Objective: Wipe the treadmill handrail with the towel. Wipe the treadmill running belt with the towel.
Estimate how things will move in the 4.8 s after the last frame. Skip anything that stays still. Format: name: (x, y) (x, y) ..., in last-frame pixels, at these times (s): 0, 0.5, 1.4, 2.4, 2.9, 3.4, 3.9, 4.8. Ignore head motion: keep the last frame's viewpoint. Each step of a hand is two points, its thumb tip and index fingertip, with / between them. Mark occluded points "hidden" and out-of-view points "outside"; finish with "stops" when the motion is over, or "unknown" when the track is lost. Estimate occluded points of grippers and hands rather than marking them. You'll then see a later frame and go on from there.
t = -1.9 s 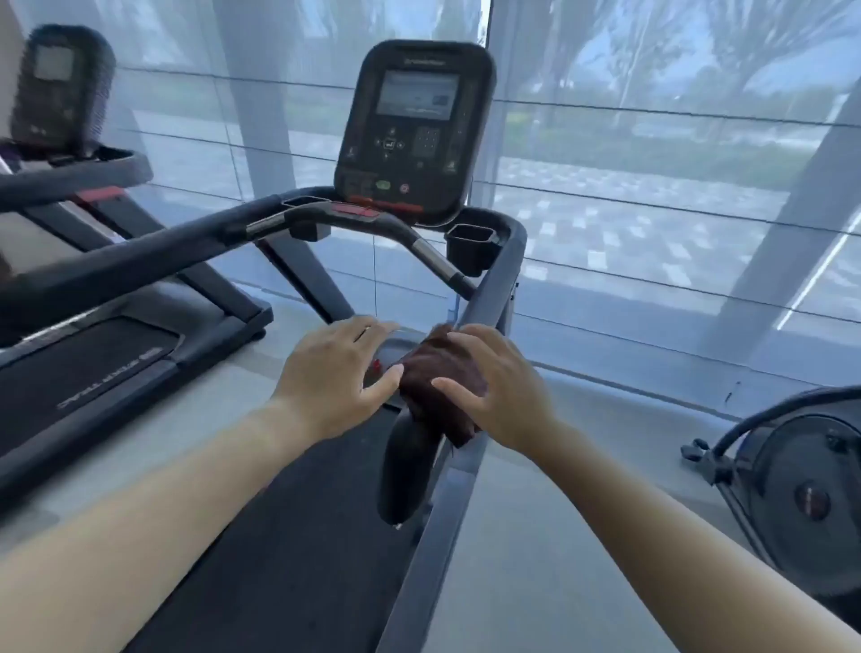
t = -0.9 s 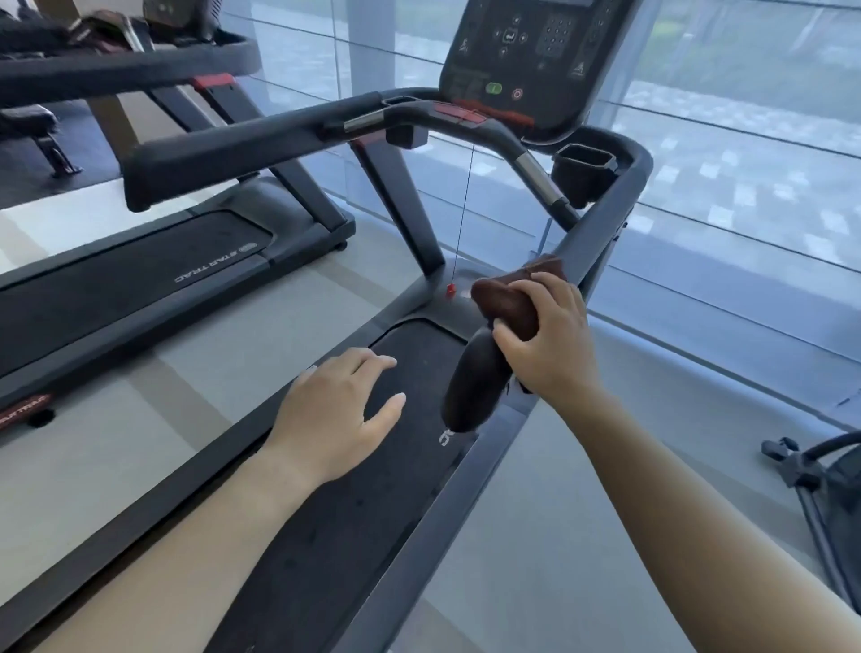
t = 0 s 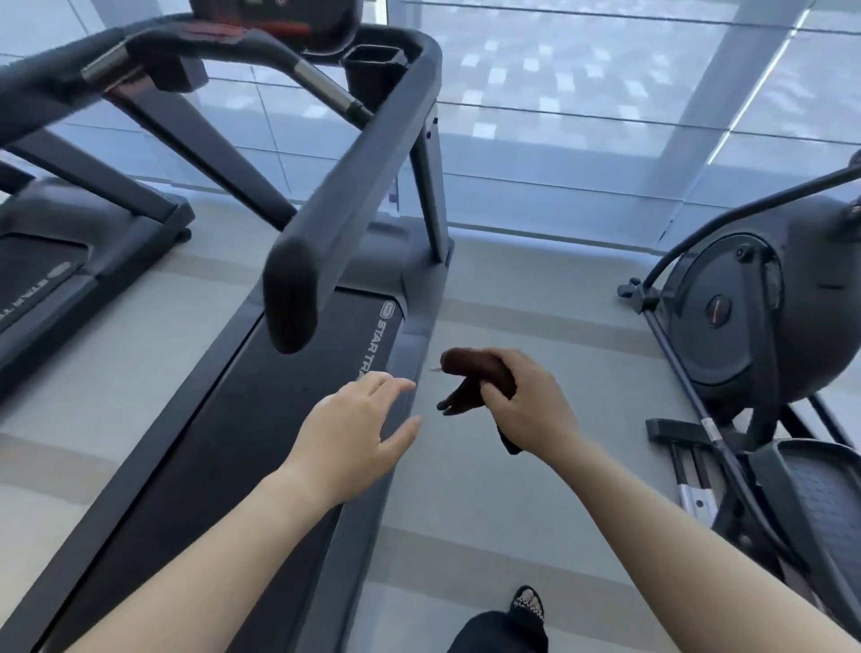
brown towel: (482, 381) (626, 364) (530, 280) (445, 277) (406, 326) (382, 336) stops
left hand: (423, 410)/(419, 375) (601, 354)/(584, 332) (505, 264)/(491, 254) (433, 275)/(420, 271) (396, 333)/(387, 328) (369, 352)/(360, 348) (362, 355)/(350, 346) (360, 355)/(349, 344)
right hand: (492, 384)/(471, 357) (634, 366)/(612, 343) (530, 278)/(516, 270) (444, 276)/(434, 272) (404, 324)/(396, 318) (380, 334)/(374, 329) (371, 350)/(364, 336) (365, 341)/(364, 326)

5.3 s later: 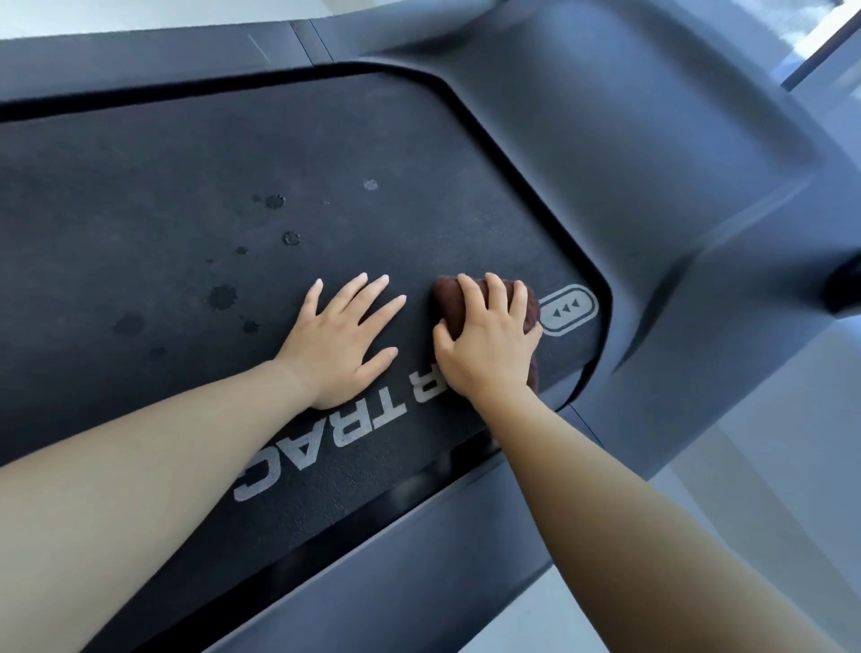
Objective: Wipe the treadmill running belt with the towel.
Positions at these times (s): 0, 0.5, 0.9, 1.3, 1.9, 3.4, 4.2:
brown towel: (484, 320) (502, 335) (533, 299) (541, 296) (536, 289) (509, 258) (496, 241)
left hand: (394, 344)/(401, 290) (426, 331)/(428, 284) (437, 331)/(437, 282) (444, 331)/(435, 284) (457, 320)/(455, 269) (415, 255)/(404, 209) (413, 256)/(403, 213)
right hand: (441, 319)/(462, 274) (462, 347)/(492, 295) (497, 303)/(522, 262) (501, 305)/(523, 261) (494, 284)/(515, 248) (471, 252)/(488, 218) (458, 239)/(474, 201)

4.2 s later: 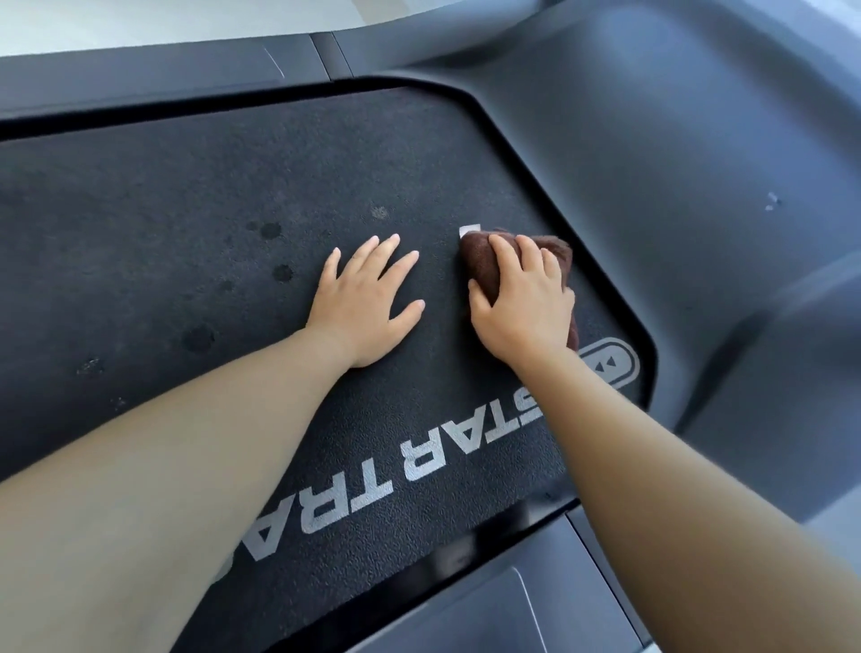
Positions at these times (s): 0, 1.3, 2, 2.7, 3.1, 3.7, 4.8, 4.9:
brown towel: (518, 283) (488, 256) (476, 189) (422, 136) (420, 142) (373, 175) (321, 190) (307, 168)
left hand: (420, 296)/(412, 245) (407, 265)/(395, 216) (410, 266)/(398, 215) (367, 203)/(337, 161) (365, 206)/(336, 166) (299, 229)/(277, 181) (217, 210)/(209, 165) (218, 210)/(208, 164)
right hand: (473, 279)/(494, 234) (445, 258)/(466, 216) (437, 195)/(452, 157) (388, 140)/(392, 106) (389, 154)/(393, 113) (330, 179)/(336, 141) (275, 196)/(281, 154) (264, 171)/(271, 130)

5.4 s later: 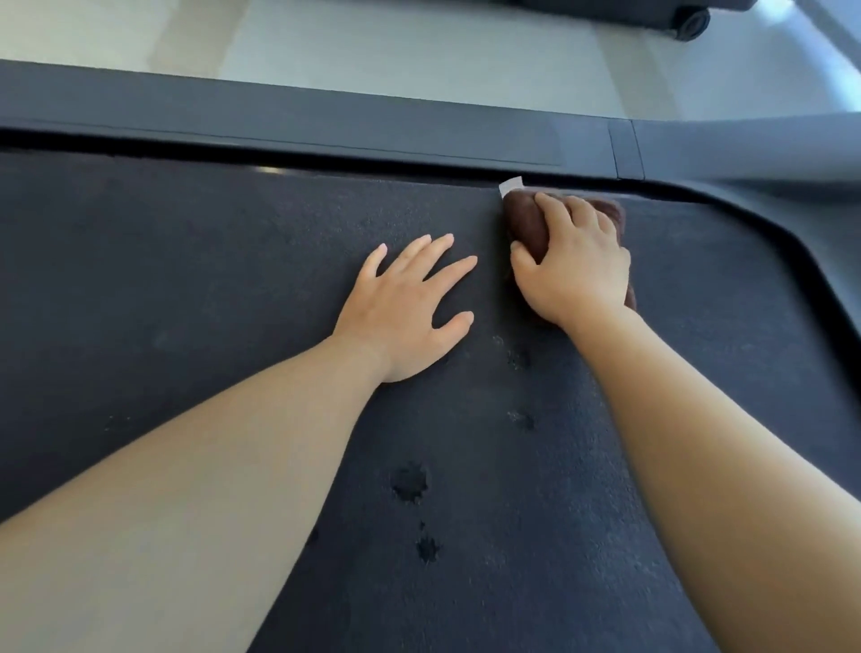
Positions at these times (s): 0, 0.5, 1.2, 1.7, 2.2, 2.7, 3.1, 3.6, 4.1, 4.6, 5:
brown towel: (565, 240) (519, 349) (517, 380) (516, 446) outside outside (763, 640) outside (367, 593) (419, 343) (430, 223)
left hand: (467, 306)/(472, 249) (401, 322)/(397, 256) (397, 333)/(387, 272) (397, 489)/(384, 406) (398, 556)/(392, 463) outside/(453, 607) outside/(589, 599) outside/(322, 597) (237, 465)/(253, 373) (307, 318)/(308, 254) (307, 320)/(312, 256)
right hand: (518, 240)/(542, 194) (461, 340)/(487, 282) (456, 383)/(483, 318) (447, 442)/(479, 371) outside/(497, 639) outside/(622, 626) (703, 626)/(734, 552) outside (303, 587)/(352, 494) (364, 328)/(394, 277) (380, 220)/(407, 176)

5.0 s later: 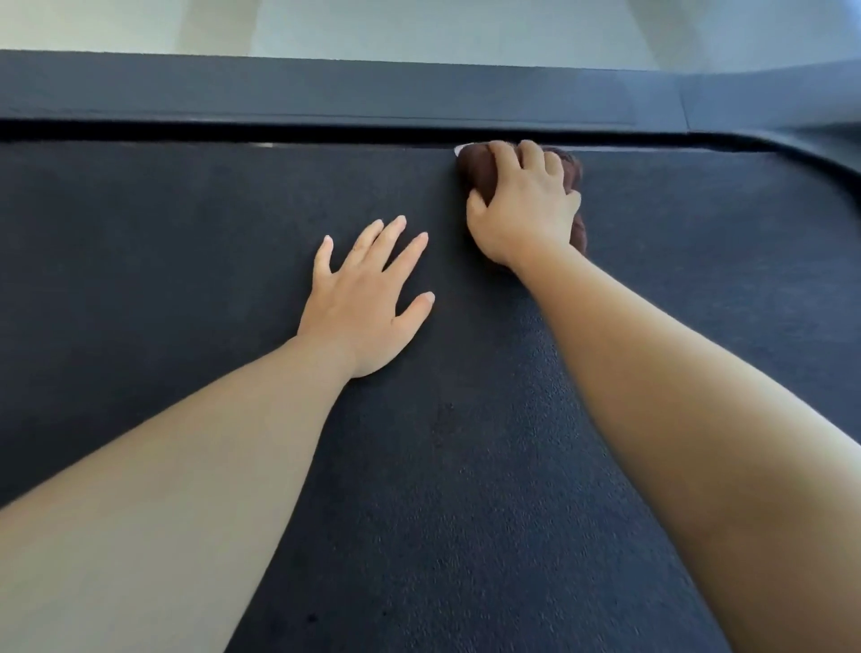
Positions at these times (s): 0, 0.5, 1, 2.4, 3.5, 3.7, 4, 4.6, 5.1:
brown towel: (521, 189) (484, 321) (438, 180) outside (240, 523) (277, 392) (309, 265) (306, 232) (121, 607)
left hand: (425, 286)/(419, 227) (358, 330)/(368, 275) (355, 330)/(366, 274) (172, 607)/(221, 501) (169, 415)/(187, 343) (163, 327)/(178, 268) (177, 291)/(175, 235) (179, 291)/(181, 236) (13, 510)/(55, 429)
right hand: (475, 189)/(494, 144) (423, 321)/(444, 265) (391, 185)/(406, 140) outside/(282, 635) (181, 516)/(221, 432) (220, 385)/(256, 321) (249, 261)/(280, 215) (250, 236)/(276, 181) (48, 605)/(103, 506)

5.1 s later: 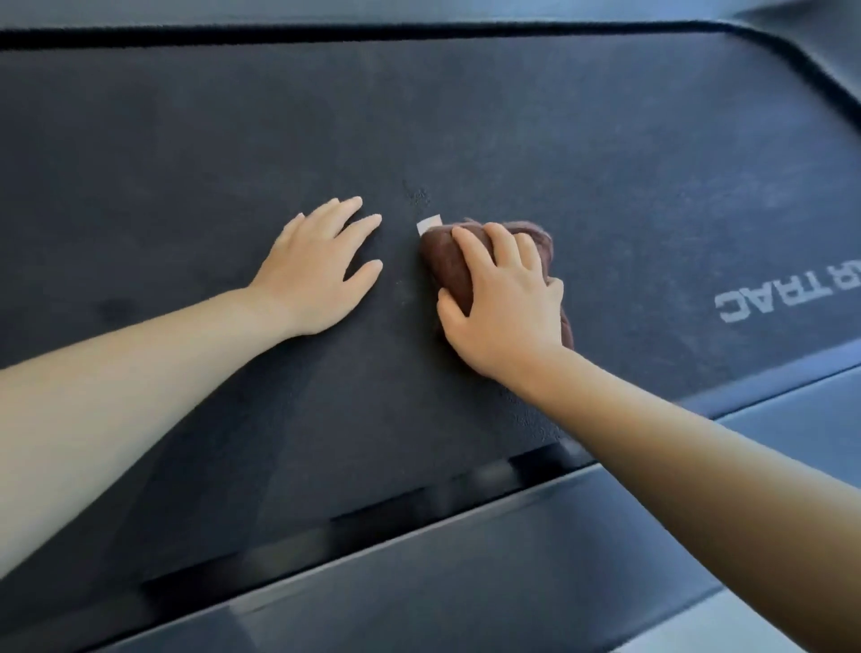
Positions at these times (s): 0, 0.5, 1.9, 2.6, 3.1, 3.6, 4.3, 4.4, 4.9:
brown towel: (491, 279) (438, 224) (381, 52) (360, 252) (303, 144) (288, 72) (353, 331) (382, 330) (444, 372)
left hand: (374, 259)/(374, 212) (323, 354)/(336, 297) (314, 129)/(306, 95) (268, 206)/(271, 164) (219, 173)/(206, 125) (217, 167)/(212, 127) (187, 335)/(186, 271) (202, 355)/(198, 288) (272, 484)/(310, 396)
right hand: (442, 289)/(456, 227) (393, 232)/(402, 186) (342, 51)/(351, 20) (314, 267)/(328, 207) (274, 164)/(258, 114) (258, 89)/(245, 43) (320, 363)/(333, 287) (336, 353)/(359, 277) (420, 414)/(418, 330)

